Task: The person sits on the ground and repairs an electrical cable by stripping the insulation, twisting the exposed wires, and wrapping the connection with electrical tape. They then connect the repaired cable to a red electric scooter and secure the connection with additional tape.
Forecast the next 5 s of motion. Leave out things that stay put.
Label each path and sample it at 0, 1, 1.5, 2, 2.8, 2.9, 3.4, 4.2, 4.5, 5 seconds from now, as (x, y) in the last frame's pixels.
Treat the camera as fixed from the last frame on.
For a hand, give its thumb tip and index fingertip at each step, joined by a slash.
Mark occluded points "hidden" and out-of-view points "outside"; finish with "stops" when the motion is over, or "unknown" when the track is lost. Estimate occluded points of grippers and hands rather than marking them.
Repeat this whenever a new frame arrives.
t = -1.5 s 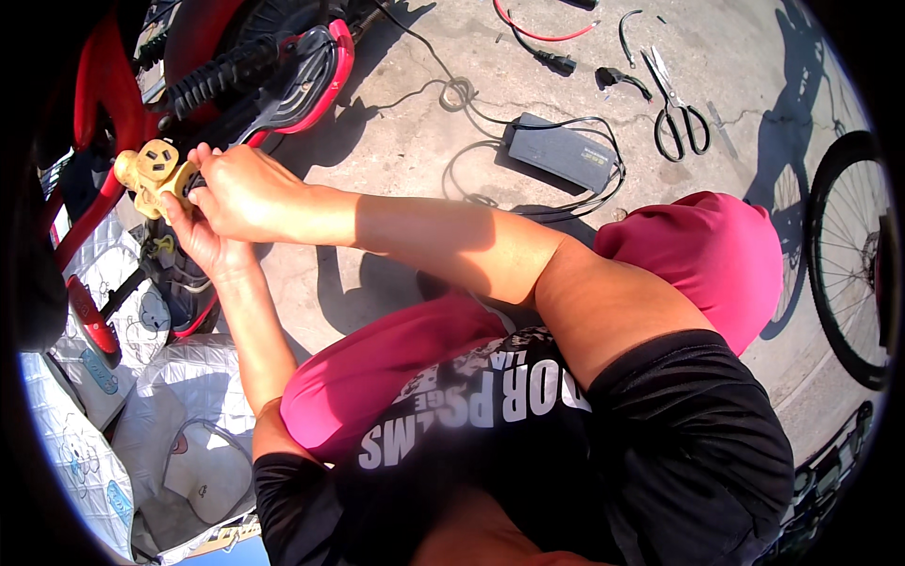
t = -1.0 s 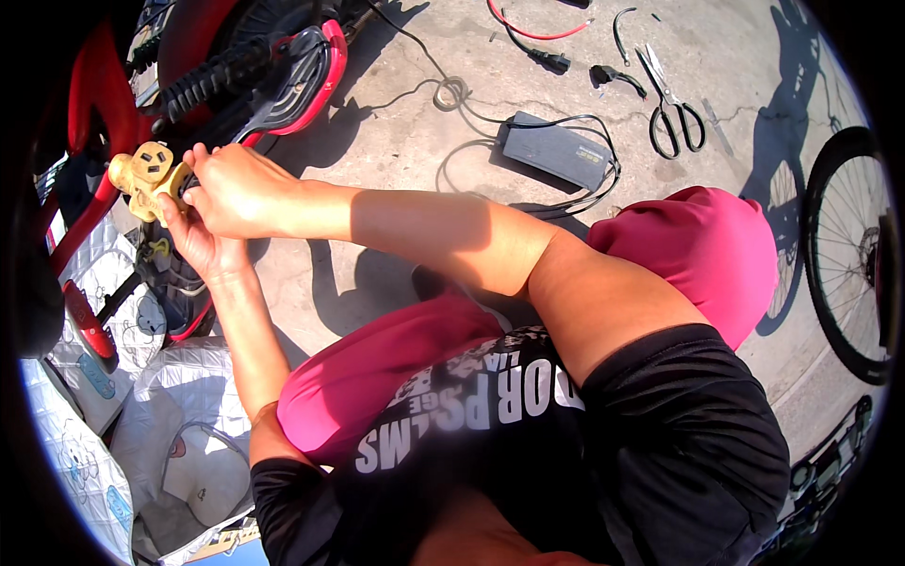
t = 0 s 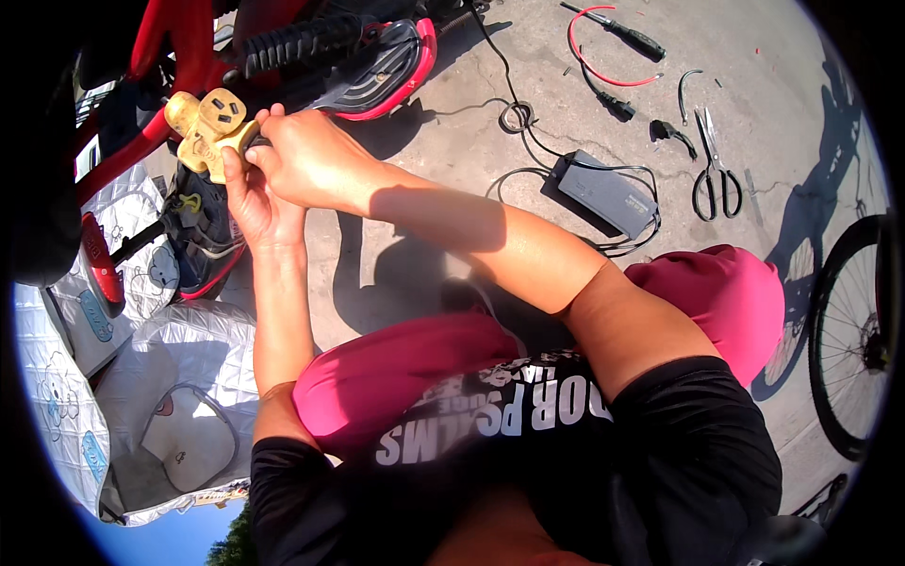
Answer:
yellow multi-outlet socket: (211, 130) (230, 127) stops
gray battery charger with black cords: (604, 194) (626, 192) (626, 192) (597, 206) (598, 211) (594, 211) (597, 207) (590, 221) (596, 216) (599, 211)
left hand: (220, 154)/(250, 118) (284, 140)/(335, 105) (455, 0)/outside outside outside outside outside outside outside outside
right hand: (259, 157)/(277, 150) (376, 23)/(383, 49) (473, 38)/(465, 14) (516, 29)/(514, 22) (500, 41)/(505, 50) (494, 44)/(499, 54) (512, 54)/(511, 59) outside outside outside

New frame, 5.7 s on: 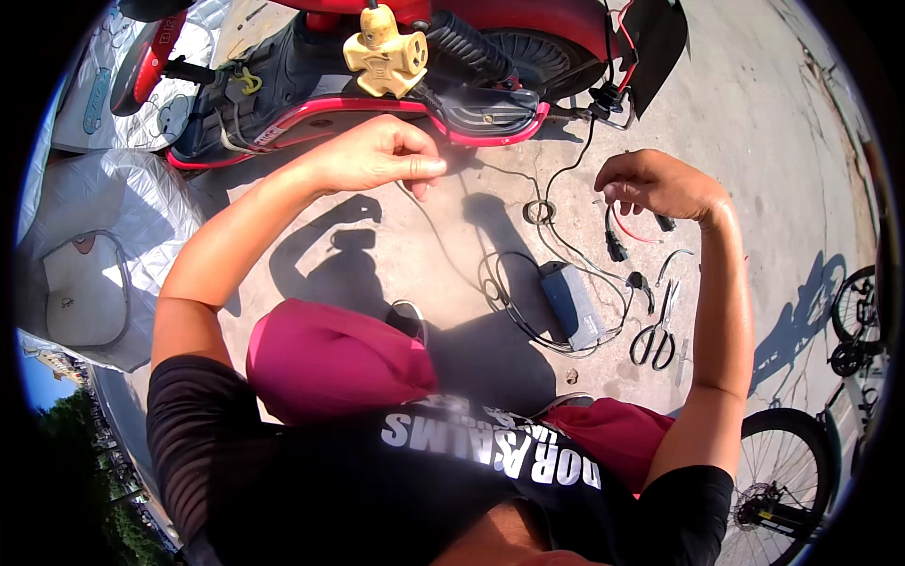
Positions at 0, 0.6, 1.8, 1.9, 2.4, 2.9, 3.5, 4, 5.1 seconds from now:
gray battery charger with black cords: (571, 306) (592, 303) (566, 293) (565, 296) (595, 299) (629, 333) (572, 307) (566, 304) (582, 308)
black connector with red and black wires: (608, 96) (608, 96) (610, 106) (612, 116) (611, 119) (603, 108) (585, 90) hidden hidden
roll of black electrical tape: (537, 211) (537, 211) (537, 211) (537, 211) (537, 211) (537, 211) (537, 211) (537, 211) (599, 229)
left hand: (444, 148)/(432, 172) (364, 77)/(410, 77) (606, 90)/(613, 102) (613, 102)/(621, 116) (609, 89)/(623, 116) (587, 52)/(607, 79) (580, 64)/(597, 64) (546, 140)/(566, 148) (603, 241)/(622, 211)
right hand: (608, 185)/(603, 189) (411, 91)/(392, 119) (585, 124)/(587, 116) (587, 135)/(588, 126) (618, 138)/(587, 125) (595, 151)/(559, 151) (485, 236)/(498, 235) (653, 284)/(654, 283) (611, 238)/(614, 241)

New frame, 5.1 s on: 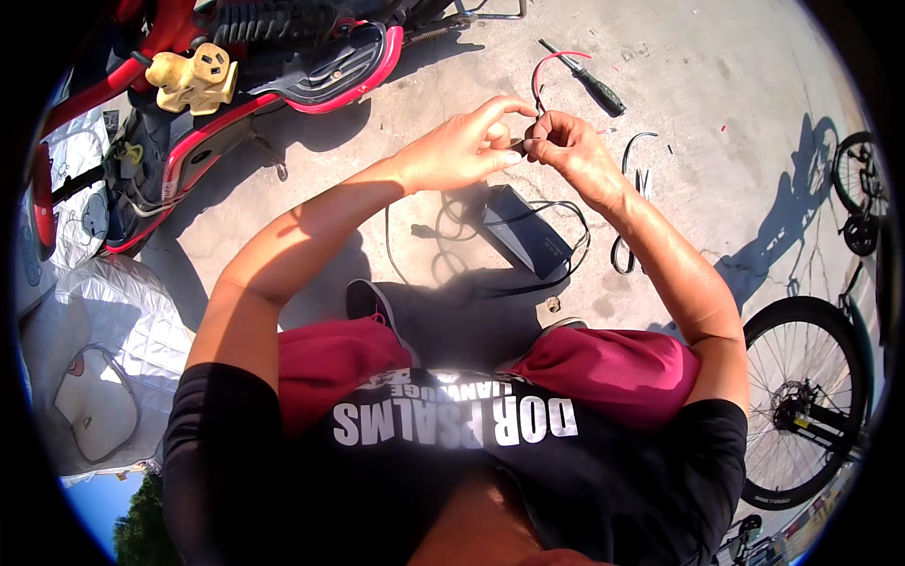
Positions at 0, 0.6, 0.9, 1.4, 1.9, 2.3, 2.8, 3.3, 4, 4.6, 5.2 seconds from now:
roll of black electrical tape: (512, 143) (398, 130) (424, 133) (439, 153) (407, 166) (377, 129) hidden hidden (478, 136) stops
strip of black electrical tape: hidden (476, 142) (475, 153) (474, 174) (453, 192) (447, 151) hidden hidden (537, 122) (502, 101) outside
left hand: (515, 159)/(532, 114) (421, 148)/(414, 149) (423, 165)/(417, 155) (453, 195)/(452, 191) (424, 193)/(415, 189) (385, 153)/(375, 140) (399, 149)/(397, 133) (343, 333)/(349, 335) (483, 143)/(496, 118) (482, 78)/(485, 73) outside
right hand: (531, 150)/(537, 151) (539, 156)/(535, 156) (480, 173)/(476, 106) (487, 144)/(465, 163) (480, 188)/(476, 180) (494, 174)/(481, 147) (434, 186)/(421, 135) (566, 407)/(597, 384) (600, 97)/(541, 108) (552, 99)/(531, 88) outside

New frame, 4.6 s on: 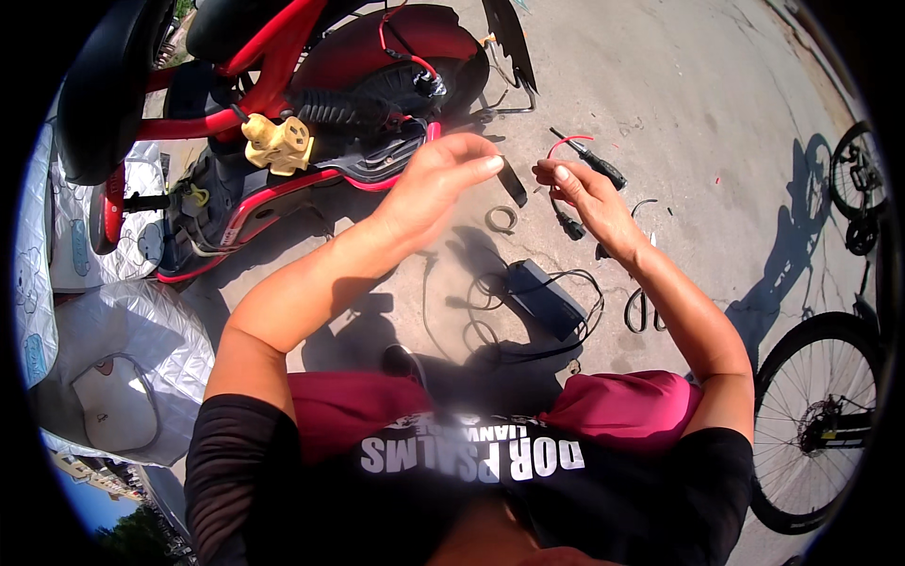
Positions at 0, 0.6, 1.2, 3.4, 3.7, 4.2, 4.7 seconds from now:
black connector with red and black wires: (431, 88) (431, 88) (425, 72) stops
strip of black electrical tape: (512, 181) (459, 56) (405, 45) (401, 40) (409, 42) (396, 44) (403, 16)
left hand: (497, 165)/(499, 161) (388, 42)/(382, 41) (412, 47)/(415, 28) (381, 53)/(383, 46) (399, 57)/(399, 47) (400, 53)/(403, 48) (385, 42)/(390, 48)
right hand: (549, 177)/(537, 172) (462, 30)/(459, 40) (413, 49)/(419, 44) (407, 41)/(411, 48) (406, 36)/(412, 46) (397, 35)/(409, 49) (416, 4)/(414, 12)

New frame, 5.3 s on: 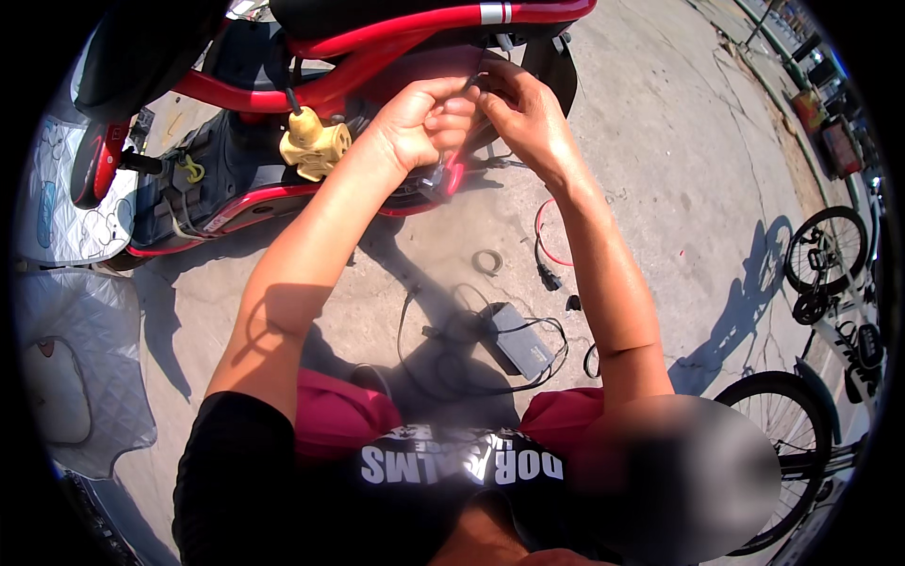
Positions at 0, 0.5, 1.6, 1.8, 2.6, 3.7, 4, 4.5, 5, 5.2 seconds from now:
black connector with red and black wires: (436, 177) (452, 157) (449, 184) (450, 189) (468, 137) (455, 135) (460, 139) (442, 173) (438, 176) (431, 187)
strip of black electrical tape: (477, 82) (496, 110) (473, 71) (475, 81) hidden (479, 85) (480, 78) (482, 68) (470, 72) hidden
left hand: (463, 81)/(472, 91) (471, 90)/(474, 82) (466, 82)/(475, 101) (460, 77)/(469, 101) (475, 92)/(470, 89) (468, 83)/(468, 76) (480, 84)/(480, 87) (487, 85)/(479, 82) (457, 69)/(458, 79) (444, 74)/(447, 86)
right hand: (490, 95)/(483, 68) (498, 96)/(498, 111) (494, 84)/(489, 61) (484, 91)/(469, 73) (489, 69)/(492, 81) (494, 96)/(494, 100) (475, 69)/(476, 77) (500, 74)/(491, 69) (482, 71)/(459, 51) (474, 82)/(454, 77)

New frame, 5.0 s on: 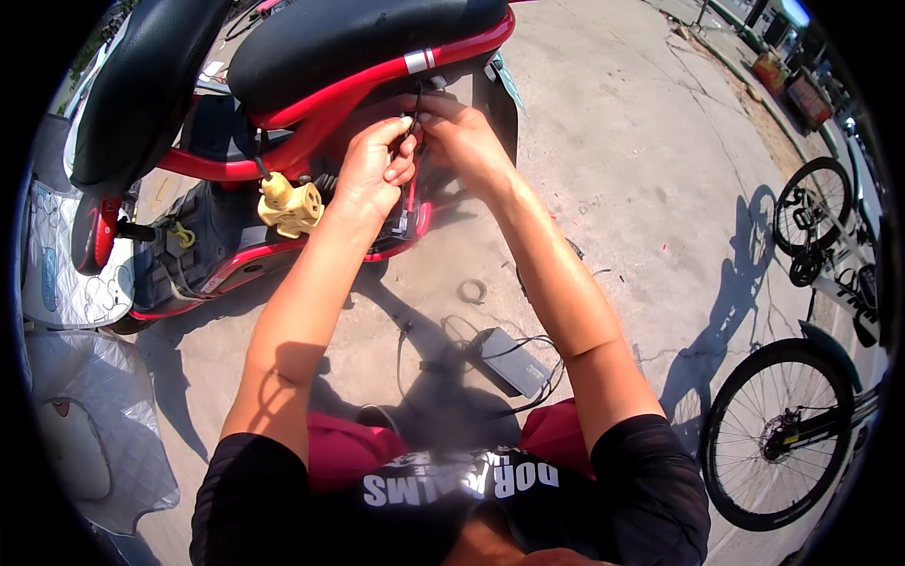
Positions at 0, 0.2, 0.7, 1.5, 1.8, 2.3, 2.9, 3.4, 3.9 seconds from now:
black connector with red and black wires: (403, 222) (399, 233) (358, 221) (368, 198) (371, 205) (370, 211) (369, 218) stops
left hand: (404, 120)/(406, 129) (396, 125)/(400, 136) (370, 115)/(376, 127) (369, 107)/(375, 109) (374, 118)/(374, 106) (358, 115)/(365, 113) (364, 124)/(379, 126) (364, 119)/(374, 125) (377, 121)/(385, 127)
right hand: (425, 118)/(402, 102) (421, 129)/(402, 128) (408, 125)/(409, 131) (406, 131)/(407, 131) (405, 133)/(405, 136) (402, 119)/(406, 122) (404, 122)/(399, 126) stops

